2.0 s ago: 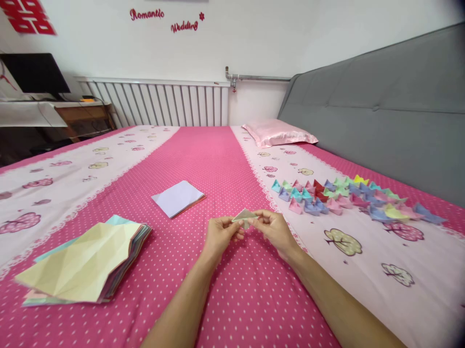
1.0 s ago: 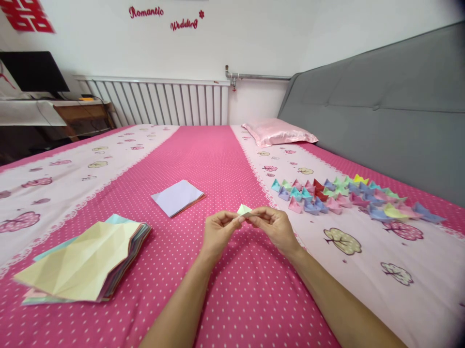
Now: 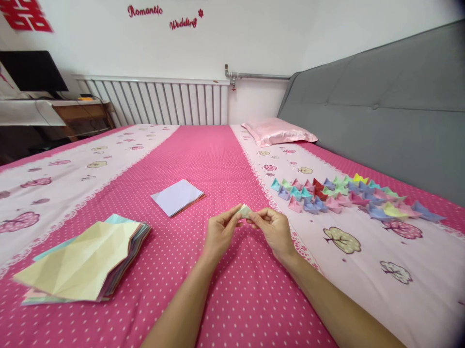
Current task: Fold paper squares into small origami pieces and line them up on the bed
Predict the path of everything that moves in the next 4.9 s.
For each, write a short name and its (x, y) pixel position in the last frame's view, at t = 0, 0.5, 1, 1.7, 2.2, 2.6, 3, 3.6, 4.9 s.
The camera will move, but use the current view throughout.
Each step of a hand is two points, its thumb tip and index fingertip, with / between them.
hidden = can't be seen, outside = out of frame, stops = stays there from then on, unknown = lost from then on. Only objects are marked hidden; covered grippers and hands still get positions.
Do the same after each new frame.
pale green origami piece: (245, 212) (247, 214) (247, 215) (242, 214) (244, 219) (244, 219) (242, 217) (239, 215) (248, 221)
left hand: (243, 215)/(243, 204) (244, 216)/(244, 208) (245, 218)/(245, 207) (240, 215)/(243, 213) (245, 221)/(240, 224) (243, 219)/(240, 226) (240, 216)/(238, 225) (238, 214)/(240, 218) (257, 229)/(260, 214)
right hand: (251, 214)/(251, 217) (251, 215)/(254, 219) (251, 216)/(256, 211) (252, 213)/(251, 214) (249, 216)/(248, 218) (247, 219)/(247, 224) (243, 223)/(244, 230) (246, 220)/(244, 215) (254, 222)/(243, 214)

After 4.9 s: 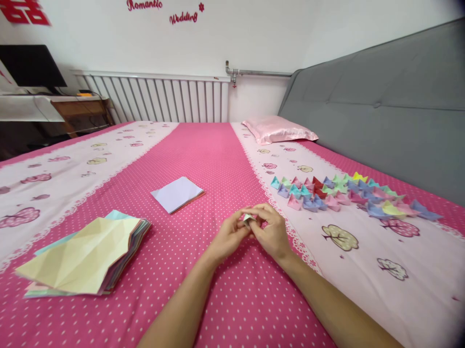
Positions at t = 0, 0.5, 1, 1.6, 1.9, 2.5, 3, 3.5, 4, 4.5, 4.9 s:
left hand: (256, 226)/(259, 211) (247, 217)/(249, 204) (247, 216)/(247, 204) (248, 219)/(246, 218) (247, 219)/(246, 222) (245, 221)/(244, 221) (245, 223)/(246, 222) (245, 223)/(248, 223) (241, 224)/(245, 222) stops
right hand: (253, 219)/(242, 211) (254, 216)/(242, 215) (242, 220)/(247, 206) (242, 221)/(247, 221) (239, 231)/(247, 227) (241, 225)/(245, 223) (245, 220)/(244, 219) (244, 220)/(243, 220) (246, 220)/(244, 221) (245, 223)/(244, 223) (247, 224)/(245, 223)

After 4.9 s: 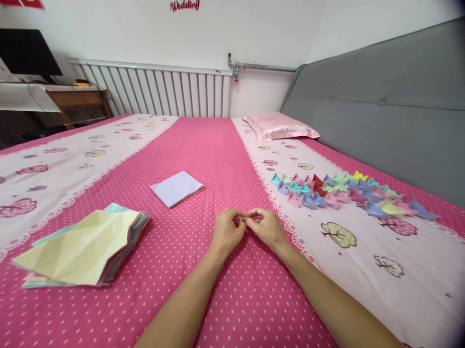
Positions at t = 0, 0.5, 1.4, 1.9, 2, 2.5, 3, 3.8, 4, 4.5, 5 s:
left hand: (240, 221)/(246, 219) (231, 218)/(238, 215) (234, 224)/(238, 223) (233, 217)/(239, 219) (233, 216)/(237, 217) (236, 219)/(238, 218) (234, 220)/(236, 221) (233, 215)/(234, 219) (233, 216)/(233, 220) (235, 216)/(235, 220) (232, 219)/(237, 217)
right hand: (247, 219)/(244, 218) (252, 217)/(248, 215) (249, 226)/(237, 224) (249, 219)/(241, 219) (247, 218)/(242, 219) (245, 218)/(239, 219) (244, 220)/(243, 220) (247, 220)/(246, 224) (248, 221)/(246, 225) (244, 219)/(245, 221) (245, 222)/(245, 220)

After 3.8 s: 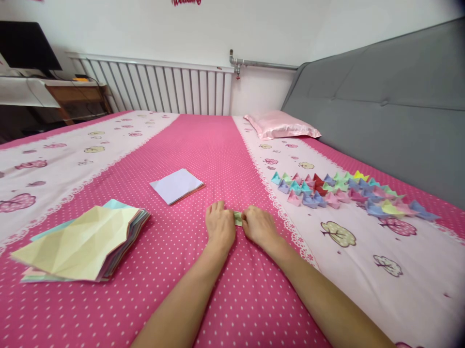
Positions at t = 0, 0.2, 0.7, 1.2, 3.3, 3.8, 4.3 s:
pale green origami piece: (238, 218) (239, 219) (240, 219) (241, 218) (356, 201) (362, 208) (362, 208)
right hand: (246, 218)/(245, 222) (247, 219)/(246, 223) (244, 217)/(244, 219) (245, 220)/(244, 218) (378, 208)/(369, 206) (380, 226)/(398, 215) (375, 287)/(389, 271)

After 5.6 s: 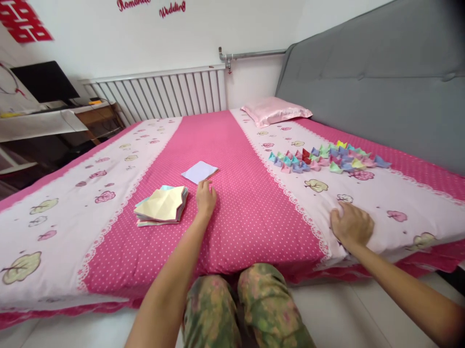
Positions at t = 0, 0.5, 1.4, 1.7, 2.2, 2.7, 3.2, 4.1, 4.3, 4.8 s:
lilac paper square: (199, 172) (199, 172) (198, 172) (198, 172) (198, 171) (204, 168) (263, 200) (259, 205) stops
left hand: (212, 188)/(213, 182) (204, 180)/(197, 176) (205, 182)/(197, 178) (204, 182)/(199, 182) (202, 180)/(199, 181) (204, 179)/(207, 174) (249, 214)/(256, 210) (280, 205)/(268, 193) (276, 205)/(262, 194) (241, 198)/(230, 191)

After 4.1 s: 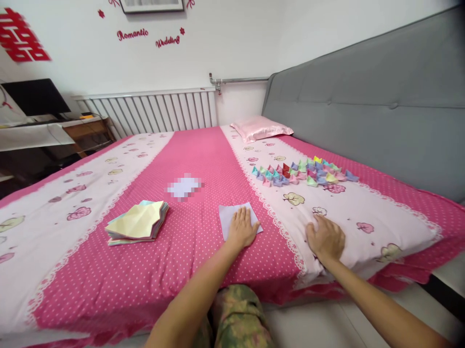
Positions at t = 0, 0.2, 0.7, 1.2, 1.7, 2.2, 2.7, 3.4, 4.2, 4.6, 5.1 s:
lilac paper square: (240, 220) (241, 221) (240, 220) (240, 220) (240, 220) (240, 220) (226, 185) (223, 189) (225, 190) stops
left hand: (260, 220)/(250, 208) (255, 220)/(244, 209) (223, 213)/(213, 206) (253, 216)/(242, 205) (272, 232)/(272, 222) (214, 203)/(213, 212) (197, 171)/(212, 176) (219, 189)/(221, 188) (214, 184)/(222, 185) stops
right hand: (312, 223)/(316, 215) (312, 223)/(316, 216) (312, 224)/(315, 216) (312, 223)/(315, 214) (313, 224)/(315, 214) (262, 209)/(265, 207) (231, 179)/(231, 175) (235, 182)/(234, 172) (238, 189)/(233, 186) stops

